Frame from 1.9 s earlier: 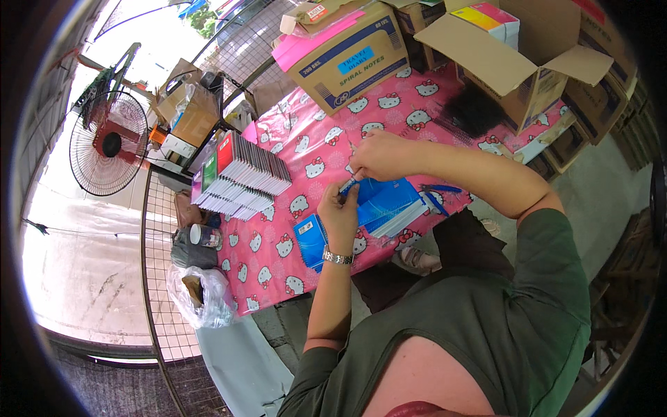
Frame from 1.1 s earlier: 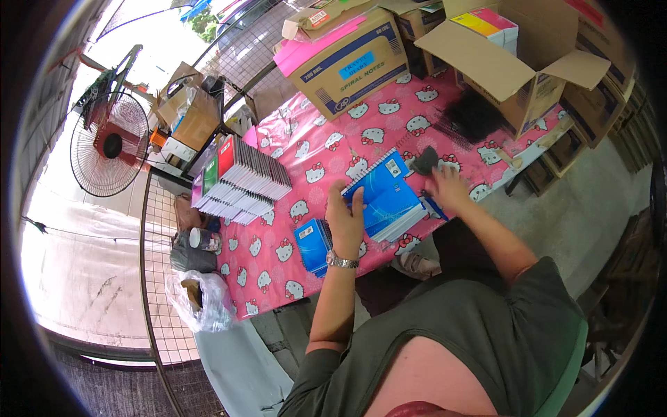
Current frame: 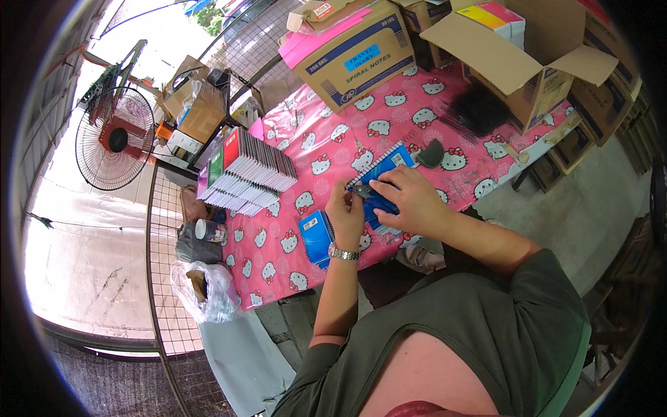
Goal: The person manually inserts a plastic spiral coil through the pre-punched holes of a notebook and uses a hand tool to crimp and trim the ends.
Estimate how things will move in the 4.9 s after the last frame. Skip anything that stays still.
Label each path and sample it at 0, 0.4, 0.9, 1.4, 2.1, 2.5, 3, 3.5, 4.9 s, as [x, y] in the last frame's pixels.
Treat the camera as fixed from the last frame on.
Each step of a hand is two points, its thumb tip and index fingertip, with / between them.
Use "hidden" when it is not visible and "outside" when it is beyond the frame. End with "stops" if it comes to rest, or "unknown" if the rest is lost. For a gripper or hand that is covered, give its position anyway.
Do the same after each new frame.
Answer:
blue-handled pliers: [377, 200] [383, 200] [451, 194] stops
dark green rubber pad: [430, 154] [430, 154] [430, 154] [430, 154] [430, 154] [430, 154] [430, 154] [423, 157] [378, 158]
blue notebook: [382, 173] [355, 172] [326, 235] [317, 234] stops
black spiral coil: [376, 163] [354, 169] [332, 233] [332, 225] hidden hidden hidden hidden hidden
black spiral coil: hidden hidden hidden [457, 117] [410, 159] [405, 172] [406, 177] [400, 189] [395, 179]
left hand: [355, 192]/[353, 180] [331, 196]/[329, 188] [311, 211]/[307, 203] [387, 206]/[390, 195] [385, 173]/[377, 165] [385, 184]/[380, 174] [386, 185]/[381, 174] [380, 188]/[372, 179] [368, 187]/[357, 178]
right hand: [381, 213]/[374, 184] [387, 210]/[379, 188] [447, 152]/[449, 142] [458, 122]/[453, 115] [402, 168]/[396, 156] [403, 172]/[391, 165] [398, 178]/[390, 161] [420, 163]/[419, 147] [382, 163]/[366, 166]

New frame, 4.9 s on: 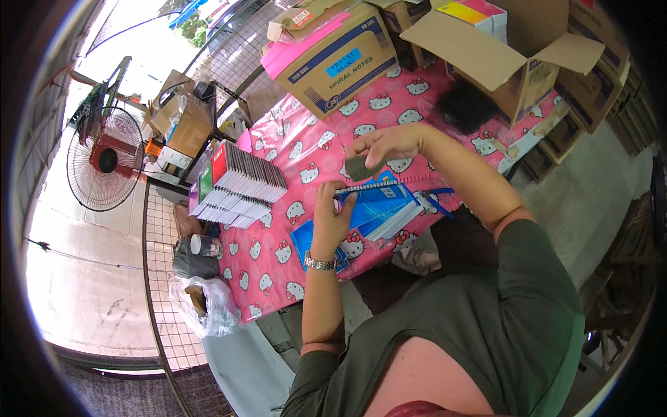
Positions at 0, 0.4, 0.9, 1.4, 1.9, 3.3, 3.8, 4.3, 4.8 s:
blue-handled pliers: [432, 198] [432, 198] [432, 198] [432, 198] [432, 198] [366, 227] [425, 198] [433, 194] [433, 194]
dark green rubber pad: [362, 167] [350, 148] [417, 153] stops
blue notebook: [370, 197] [368, 196] [371, 187] [367, 189] [369, 193] [356, 180] [308, 246] stops
black spiral coil: [384, 183] [364, 181] [360, 179] [353, 181] [347, 193] [353, 173] [321, 242] [321, 241] hidden
black spiral coil: hidden hidden hidden hidden hidden hidden hidden [438, 118] [394, 171]
left hand: [357, 194]/[345, 185] [350, 191]/[344, 189] [353, 190]/[347, 188] [352, 189]/[346, 189] [351, 192]/[338, 189] [340, 199]/[336, 192] [302, 263]/[295, 261] [390, 215]/[389, 205] [370, 184]/[368, 177]
right hand: [368, 169]/[353, 173] [361, 159]/[353, 146] [371, 176]/[378, 169] [357, 182]/[356, 175] [370, 200]/[363, 186] [368, 225]/[360, 205] [432, 180]/[432, 169] [448, 122]/[444, 117] [395, 171]/[385, 165]

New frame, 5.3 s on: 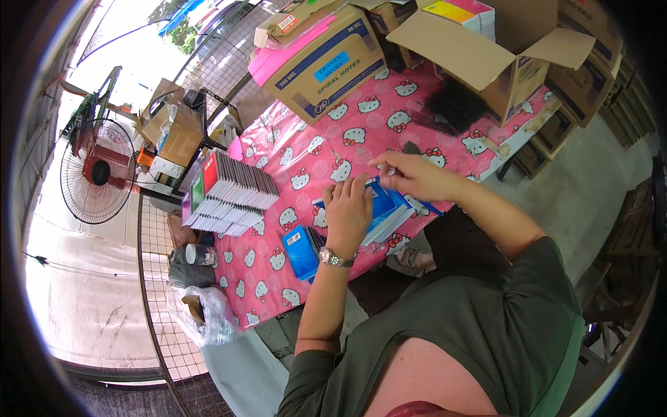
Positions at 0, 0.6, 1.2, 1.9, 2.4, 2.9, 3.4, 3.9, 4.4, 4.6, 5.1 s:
blue-handled pliers: [426, 204] [426, 204] [426, 204] [426, 204] [426, 204] [426, 204] [418, 200] [352, 213] [345, 216] [353, 231] [419, 197]
dark green rubber pad: [411, 149] [401, 163] [377, 171] [360, 182] [345, 178] [341, 188] [410, 154] stops
blue notebook: [363, 198] [364, 199] [362, 201] [360, 201] [354, 203] [354, 206] [353, 190] [349, 184] [352, 183] [344, 187] [306, 256]
black spiral coil: [384, 179] [381, 199] [380, 192] [378, 191] [358, 190] [354, 197] [354, 175] [345, 174] [344, 177] [342, 181] [316, 251]
left hand: [368, 190]/[364, 179] [370, 198]/[365, 190] [370, 199]/[356, 189] [367, 200]/[347, 190] [347, 202]/[335, 197] [347, 203]/[338, 202] [334, 195]/[331, 194] [335, 194]/[332, 201] [335, 209]/[330, 198] [328, 211]/[326, 201] [295, 229]/[292, 221]
right hand: [386, 177]/[372, 165] [399, 165]/[399, 148] [383, 174]/[368, 176] [359, 181]/[353, 180] [344, 181]/[335, 184] [343, 189]/[340, 192] [422, 203]/[420, 177] [369, 220]/[357, 190] [360, 227]/[346, 202] [355, 232]/[345, 213] [419, 190]/[418, 177]

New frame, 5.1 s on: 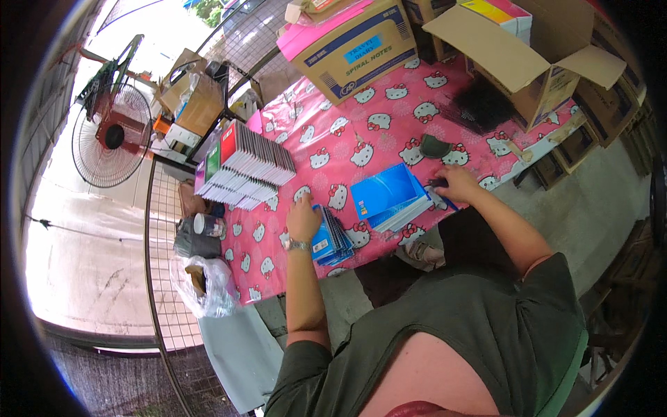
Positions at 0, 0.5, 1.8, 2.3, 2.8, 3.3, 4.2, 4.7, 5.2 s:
dark green rubber pad: [435, 147] [435, 147] [435, 147] [435, 147] [435, 147] [435, 147] [402, 143] [414, 170] [398, 168]
blue notebook: [385, 191] [393, 179] [412, 182] [409, 189] [407, 191] [407, 187] [399, 195] [403, 190] [398, 190]
black spiral coil: hidden [456, 116] [414, 176] [407, 181] [408, 178] [408, 190] [414, 199] [412, 190] [407, 183]
left hand: [312, 205]/[310, 198] [376, 179]/[378, 169] [387, 186]/[389, 173] [392, 191]/[391, 181] [391, 188]/[391, 180] [398, 194]/[393, 180] [387, 194]/[379, 183] [398, 193]/[383, 179] [395, 190]/[377, 177]
right hand: [440, 184]/[441, 170] [466, 123]/[466, 115] [416, 175]/[405, 167] [417, 183]/[404, 178] [417, 177]/[407, 173] [410, 189]/[402, 171] [413, 151]/[399, 135] [423, 181]/[389, 172] [412, 181]/[379, 169]

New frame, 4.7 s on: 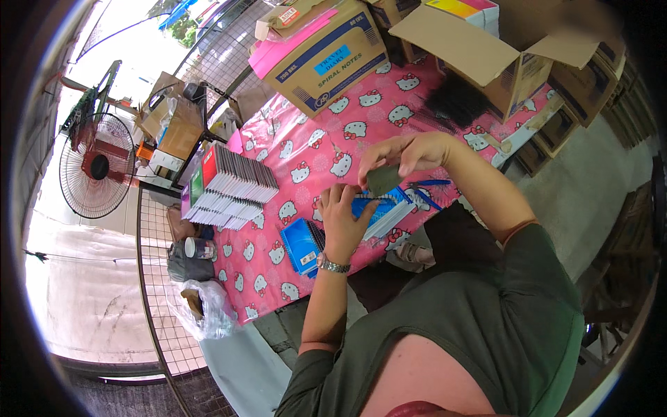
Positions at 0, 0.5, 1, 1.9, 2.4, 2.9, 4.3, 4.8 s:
blue-handled pliers: [422, 190] [422, 190] [422, 190] [422, 190] [422, 190] [422, 190] [364, 211] [359, 216]
dark green rubber pad: [384, 178] [368, 178] [355, 177] [392, 161] [409, 154] stops
blue notebook: [362, 204] [361, 199] [366, 197] [369, 189] [368, 195] [367, 200] [358, 180] [364, 179]
black spiral coil: [388, 197] [382, 190] [376, 185] [356, 184] [349, 191] [346, 197] [350, 176] [355, 175]
left hand: [374, 201]/[358, 190] [371, 199]/[352, 189] [352, 198]/[342, 192] [352, 194]/[344, 189] [350, 197]/[342, 193] [347, 196]/[338, 191] [345, 203]/[339, 197] [343, 205]/[339, 194]
right hand: [395, 188]/[361, 183] [385, 189]/[351, 181] [370, 175]/[334, 175] [362, 185]/[359, 175] [356, 189]/[351, 185] [366, 203]/[360, 188] [376, 230]/[364, 195] [373, 230]/[359, 199]

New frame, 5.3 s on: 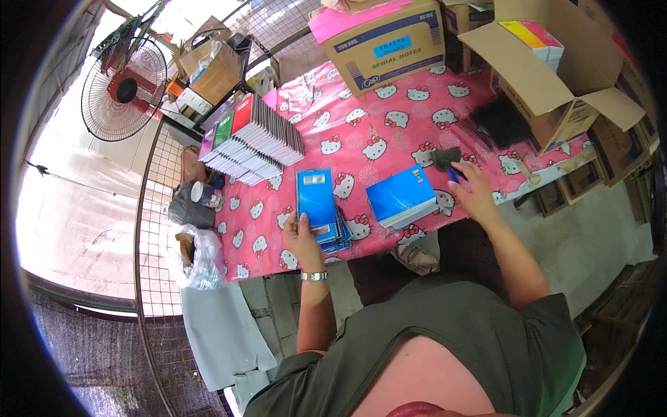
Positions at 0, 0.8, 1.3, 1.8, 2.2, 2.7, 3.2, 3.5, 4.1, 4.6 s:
blue-handled pliers: [454, 173] [461, 199] stops
dark green rubber pad: [446, 157] [446, 157] [446, 157] [446, 157] [446, 157] [430, 156] [421, 175] [420, 174] [425, 174] [403, 170]
blue notebook: [316, 203] [316, 217] stops
black spiral coil: hidden [478, 126] [433, 162] [417, 173] [419, 178] [413, 192] [422, 193] [417, 193] [413, 190] [405, 184]
left hand: [308, 214]/[305, 211] [346, 212]/[334, 203] [402, 204]/[410, 192] [403, 178]/[398, 171] [404, 182]/[403, 169] [401, 188]/[394, 177] [404, 192]/[394, 176] [403, 193]/[394, 178] [406, 193]/[393, 177] [398, 190]/[382, 175]
right hand: [448, 190]/[451, 168] [474, 134]/[471, 125] [437, 173]/[426, 159] [425, 174]/[418, 164] [423, 181]/[416, 166] [430, 158]/[441, 146] [425, 186]/[426, 178] [420, 184]/[404, 176] [419, 185]/[403, 180] [404, 177]/[391, 172]

